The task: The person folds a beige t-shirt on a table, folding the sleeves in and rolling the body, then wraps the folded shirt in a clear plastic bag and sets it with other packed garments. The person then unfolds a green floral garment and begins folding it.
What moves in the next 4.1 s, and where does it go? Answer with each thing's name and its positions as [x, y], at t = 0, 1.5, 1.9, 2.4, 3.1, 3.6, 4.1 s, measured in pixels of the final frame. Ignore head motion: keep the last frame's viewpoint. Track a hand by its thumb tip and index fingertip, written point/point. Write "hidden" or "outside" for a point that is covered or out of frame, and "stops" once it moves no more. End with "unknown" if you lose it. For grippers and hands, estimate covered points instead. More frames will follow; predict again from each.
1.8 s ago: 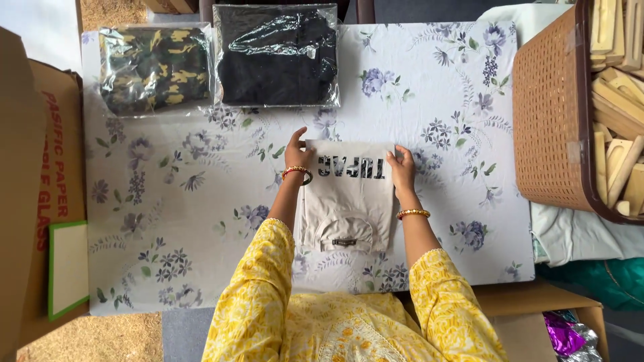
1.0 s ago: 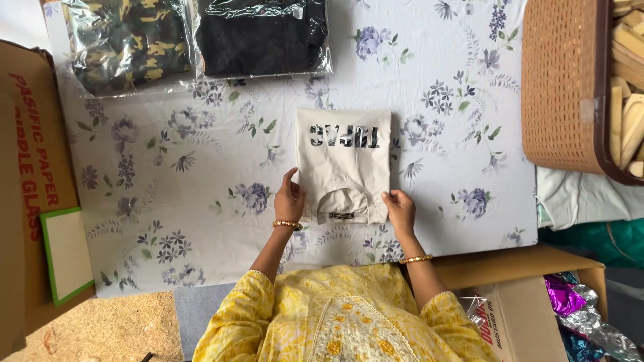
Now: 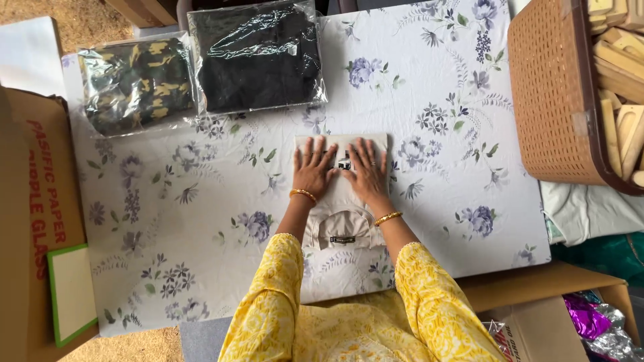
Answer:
beige printed t-shirt: [342, 191] [348, 197] [362, 185] [361, 197] [404, 206] [424, 216] [400, 230]
clear plastic bag: hidden hidden hidden [197, 222] [295, 200] [296, 199] [270, 176]
left hand: [337, 168]/[335, 143] [320, 219]/[309, 210] [377, 218]/[357, 193] [219, 216]/[192, 199] [325, 232]/[348, 223] [319, 201]/[299, 173] [325, 213]/[323, 192]
right hand: [341, 170]/[349, 144] [377, 211]/[382, 205] [359, 210]/[359, 191] [364, 218]/[364, 204] [409, 231]/[410, 211] [428, 239]/[430, 220] [426, 263]/[413, 244]

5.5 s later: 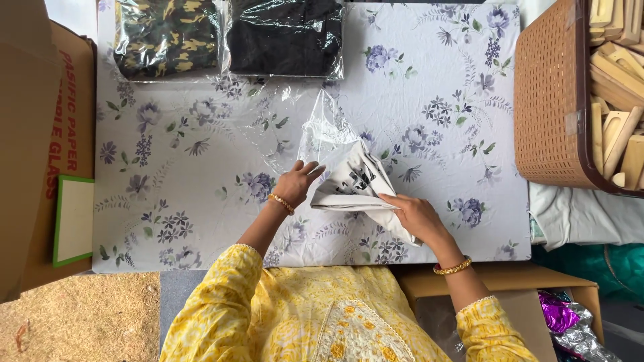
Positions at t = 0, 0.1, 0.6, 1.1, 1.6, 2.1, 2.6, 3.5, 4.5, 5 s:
beige printed t-shirt: [364, 191] [363, 190] [354, 207] [347, 188] [360, 174] [368, 173] [374, 187] [384, 173] [379, 173] [370, 177]
clear plastic bag: [297, 136] [287, 134] [283, 142] [304, 108] [313, 99] [345, 124] [371, 153] [393, 145] [344, 155] [313, 82]
left hand: [302, 183]/[324, 167] [303, 190]/[326, 170] [315, 210]/[331, 184] [319, 189]/[345, 163] [334, 181]/[362, 155] [323, 166]/[304, 139] [320, 159]/[320, 144] [352, 121]/[349, 91] [330, 195]/[332, 206] [314, 109]/[306, 75]
right hand: [394, 211]/[379, 195] [392, 212]/[377, 194] [371, 222]/[365, 207] [362, 220]/[353, 208] [375, 209]/[363, 195] [387, 194]/[381, 172] [386, 194]/[387, 173] [394, 182]/[394, 168] [395, 187]/[391, 168] [389, 191]/[382, 173]

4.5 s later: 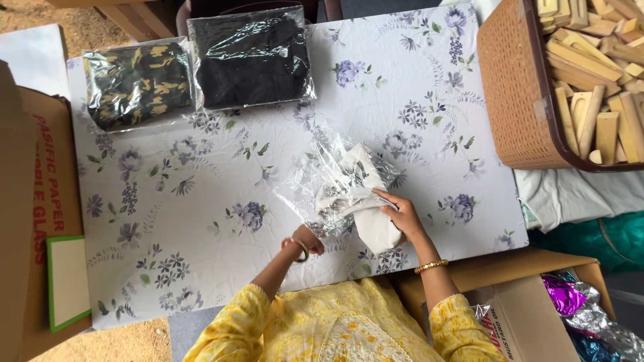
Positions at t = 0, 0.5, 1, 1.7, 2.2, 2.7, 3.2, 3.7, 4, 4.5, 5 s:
beige printed t-shirt: [364, 199] [356, 205] [355, 219] [344, 220] [337, 214] [326, 213] [340, 225] [335, 222] [356, 225] [336, 237] [342, 223]
clear plastic bag: [327, 186] [284, 124] [276, 106] [274, 129] [269, 137] [268, 141] [268, 141] [268, 141] [266, 144] [281, 146] [280, 147]
left hand: [320, 225]/[324, 235] [290, 147]/[276, 118] [300, 171]/[306, 147] [299, 184]/[300, 182] [305, 201]/[304, 190] [300, 234]/[310, 222] [320, 222]/[324, 221] [320, 209]/[321, 195] [291, 214]/[300, 198] [294, 209]/[304, 201] [301, 217]/[325, 199]
right hand: [382, 211]/[375, 192] [377, 216]/[366, 199] [380, 233]/[364, 215] [366, 238]/[354, 220] [361, 233]/[353, 216] [355, 236]/[333, 226] [348, 245]/[330, 242] [338, 222]/[333, 201] [360, 221]/[359, 205] [350, 237]/[339, 222] [349, 214]/[349, 198]

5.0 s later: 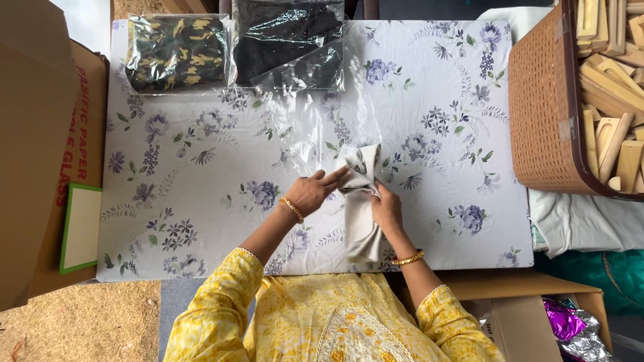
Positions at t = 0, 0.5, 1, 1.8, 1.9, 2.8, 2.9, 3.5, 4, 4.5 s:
beige printed t-shirt: [362, 201] [353, 181] [375, 175] [359, 173] [357, 172] [373, 181] [377, 178] [374, 167] stops
clear plastic bag: [317, 116] [372, 131] [401, 131] [360, 163] [360, 164] [372, 179] [376, 177] [375, 167] stops
left hand: [325, 188]/[351, 174] [366, 218]/[391, 214] [357, 187]/[359, 161] [351, 226]/[347, 215] [345, 229]/[341, 216] [338, 233]/[343, 225] [342, 235]/[346, 223] [341, 229]/[345, 220] stops
right hand: [370, 194]/[373, 179] [361, 186]/[359, 187] [387, 169]/[384, 162] [363, 177]/[362, 149] [360, 193]/[356, 166] [391, 207]/[390, 181] [393, 211]/[399, 181] [346, 175]/[358, 145] [342, 157]/[348, 140] [328, 148]/[343, 134]

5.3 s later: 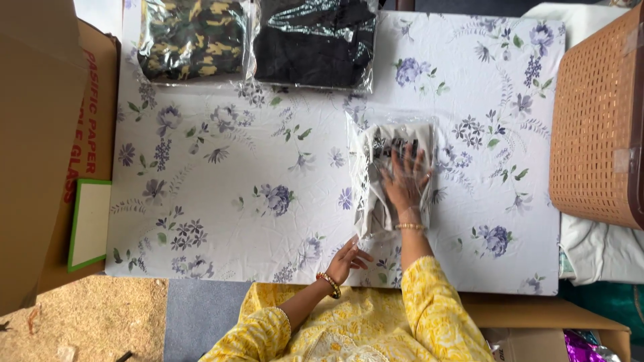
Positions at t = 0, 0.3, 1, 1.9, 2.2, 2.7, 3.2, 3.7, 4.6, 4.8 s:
beige printed t-shirt: [394, 176] [400, 182] [406, 189] [410, 187] [410, 187] [404, 186] [391, 191] [400, 196] [399, 186] [400, 184]
clear plastic bag: [393, 175] [400, 184] [407, 189] [411, 185] [411, 185] [405, 187] [391, 193] [399, 198] [399, 186] [400, 185]
left hand: [353, 247]/[356, 236] [353, 247]/[358, 235] [356, 250]/[364, 242] [358, 250]/[366, 240] [358, 250]/[367, 240] [365, 255]/[364, 240] [360, 261]/[355, 255] [388, 285]/[400, 276] [405, 235]/[397, 210] [405, 217]/[397, 192]
right hand: [379, 171]/[393, 147] [405, 180]/[423, 168] [410, 183]/[414, 168] [374, 177]/[378, 153] [372, 178]/[383, 165] [371, 187]/[374, 166] [364, 244]/[366, 239] [401, 223]/[420, 203] [391, 174]/[405, 153] [400, 163]/[417, 142]

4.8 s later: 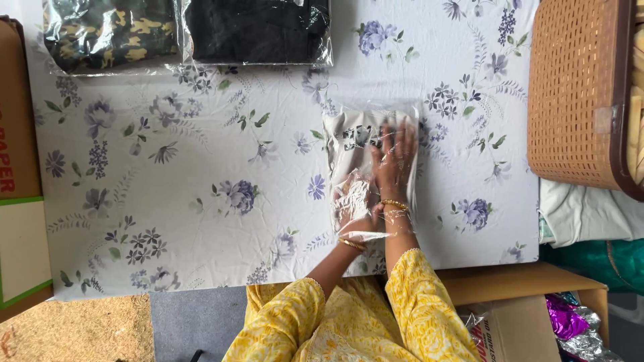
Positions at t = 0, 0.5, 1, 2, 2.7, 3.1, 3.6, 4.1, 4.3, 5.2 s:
beige printed t-shirt: [372, 167] [377, 169] [374, 168] [372, 165] [378, 170] [421, 246] [351, 228] [376, 180] [378, 168] [370, 153]
clear plastic bag: [372, 168] [377, 166] [374, 166] [372, 166] [378, 172] [422, 244] [351, 226] [377, 173] [377, 164] [371, 149]
left hand: [379, 203]/[368, 177] [372, 190]/[353, 167] [364, 235]/[358, 208] [371, 234]/[366, 208] [331, 201]/[310, 182] [335, 216]/[353, 207] [299, 189]/[302, 178] [327, 177]/[300, 146] [354, 182]/[349, 154] [342, 114]/[325, 90]
right hand: [370, 144]/[386, 120] [364, 148]/[369, 129] [337, 157]/[341, 124] [372, 153]/[397, 129] [408, 214]/[436, 199] [518, 249]/[508, 230] [428, 203]/[435, 191] [421, 183]/[457, 164] [383, 185]/[398, 160] [397, 122]/[416, 104]

